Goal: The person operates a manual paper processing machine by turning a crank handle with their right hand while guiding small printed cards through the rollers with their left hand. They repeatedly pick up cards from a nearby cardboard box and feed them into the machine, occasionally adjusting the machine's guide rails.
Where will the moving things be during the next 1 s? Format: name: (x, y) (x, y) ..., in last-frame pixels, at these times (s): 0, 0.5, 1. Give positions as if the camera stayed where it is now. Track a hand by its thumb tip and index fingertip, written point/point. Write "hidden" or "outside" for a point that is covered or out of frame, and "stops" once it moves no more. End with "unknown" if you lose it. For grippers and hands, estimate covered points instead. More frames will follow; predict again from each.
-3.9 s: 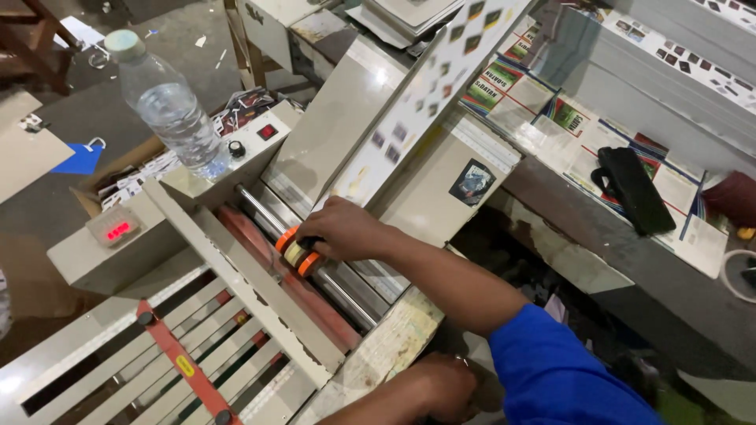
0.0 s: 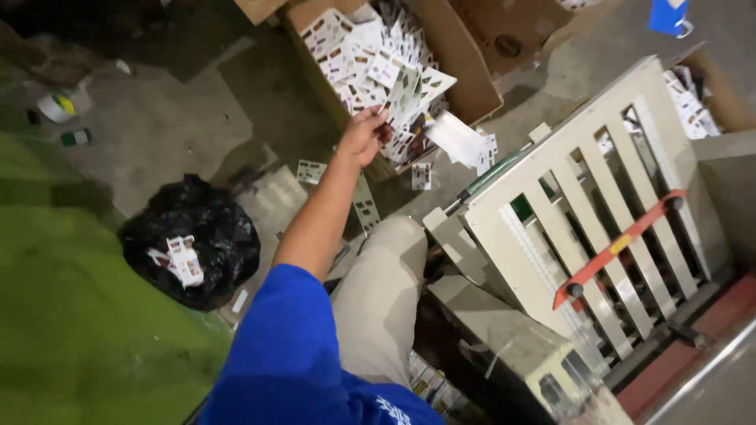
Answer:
bunch of white printed cards: (411, 94) (419, 54) (515, 57)
left hand: (384, 110)/(384, 108) (389, 65)/(395, 77) (463, 98)/(474, 102)

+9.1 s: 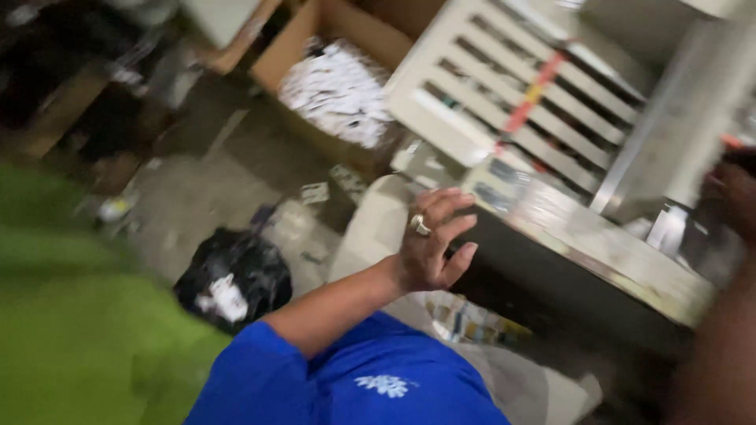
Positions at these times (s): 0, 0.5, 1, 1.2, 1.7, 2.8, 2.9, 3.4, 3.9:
small black cloth wad: hidden (720, 149) (731, 148) (728, 153) (709, 157) (714, 161) (710, 161) (688, 161) (692, 171)
left hand: (471, 242)/(471, 214) (576, 231)/(560, 200) (574, 229)/(550, 205) (573, 231)/(551, 205) (561, 226)/(553, 205) (561, 228)/(558, 208) (563, 228)/(558, 208) (554, 368)/(550, 348) (526, 407)/(530, 391)

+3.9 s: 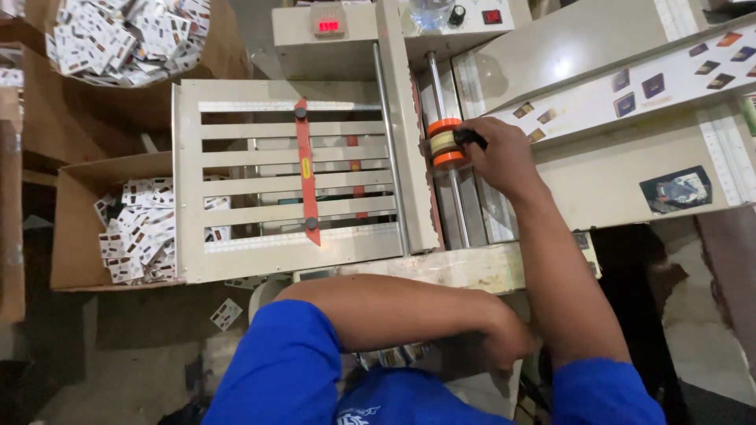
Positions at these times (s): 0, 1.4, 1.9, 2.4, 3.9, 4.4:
small black cloth wad: (469, 138) (470, 138) (469, 137) hidden (467, 117) (464, 123)
left hand: (500, 375)/(498, 355) (508, 367)/(502, 353) (512, 371)/(511, 353) (507, 178)/(509, 154) (429, 127)/(404, 65) (420, 122)/(421, 103)
right hand: (475, 148)/(463, 129) (479, 149)/(462, 129) (478, 147)/(463, 128) (465, 141)/(459, 125) (469, 131)/(456, 113) (470, 133)/(458, 112)

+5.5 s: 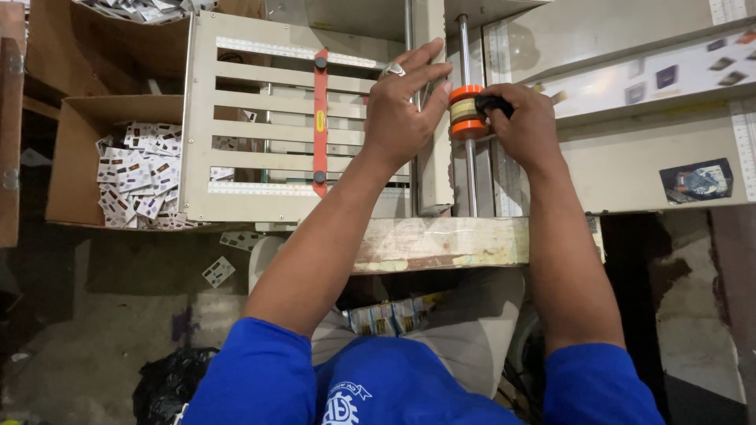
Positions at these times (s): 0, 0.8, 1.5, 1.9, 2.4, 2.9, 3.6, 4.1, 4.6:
right hand: (499, 115)/(488, 93) (500, 114)/(486, 93) (487, 107)/(482, 87) (485, 106)/(481, 89) (488, 107)/(486, 90) (495, 110)/(487, 91) (482, 111)/(477, 91) (503, 117)/(490, 91) (500, 110)/(492, 92)

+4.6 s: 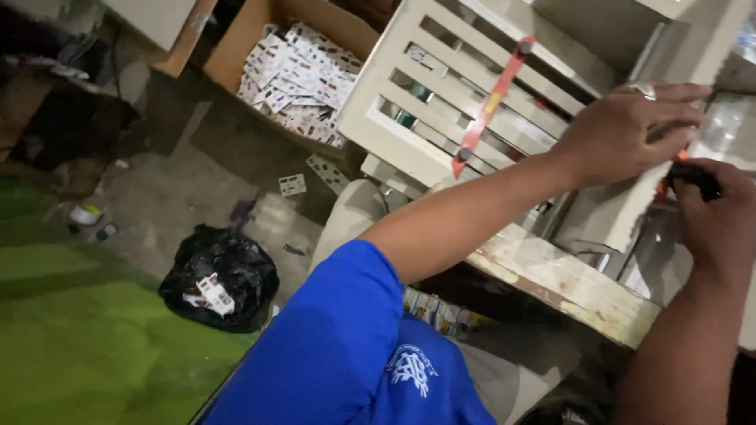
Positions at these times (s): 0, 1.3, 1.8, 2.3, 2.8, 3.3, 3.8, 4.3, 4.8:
small black cloth wad: (693, 178) (711, 174) (714, 173) (711, 173) (712, 177) (709, 178) (700, 177) stops
left hand: (683, 135)/(698, 122) (696, 132)/(711, 116) (701, 131)/(714, 116) (698, 132)/(712, 116) (697, 133)/(713, 116) (696, 134)/(710, 121) (684, 133)/(700, 120) stops
right hand: (685, 190)/(690, 168) (701, 180)/(703, 159) (705, 178)/(707, 158) (704, 183)/(707, 157) (698, 180)/(709, 160) (698, 183)/(707, 164) (693, 188)/(701, 165) stops

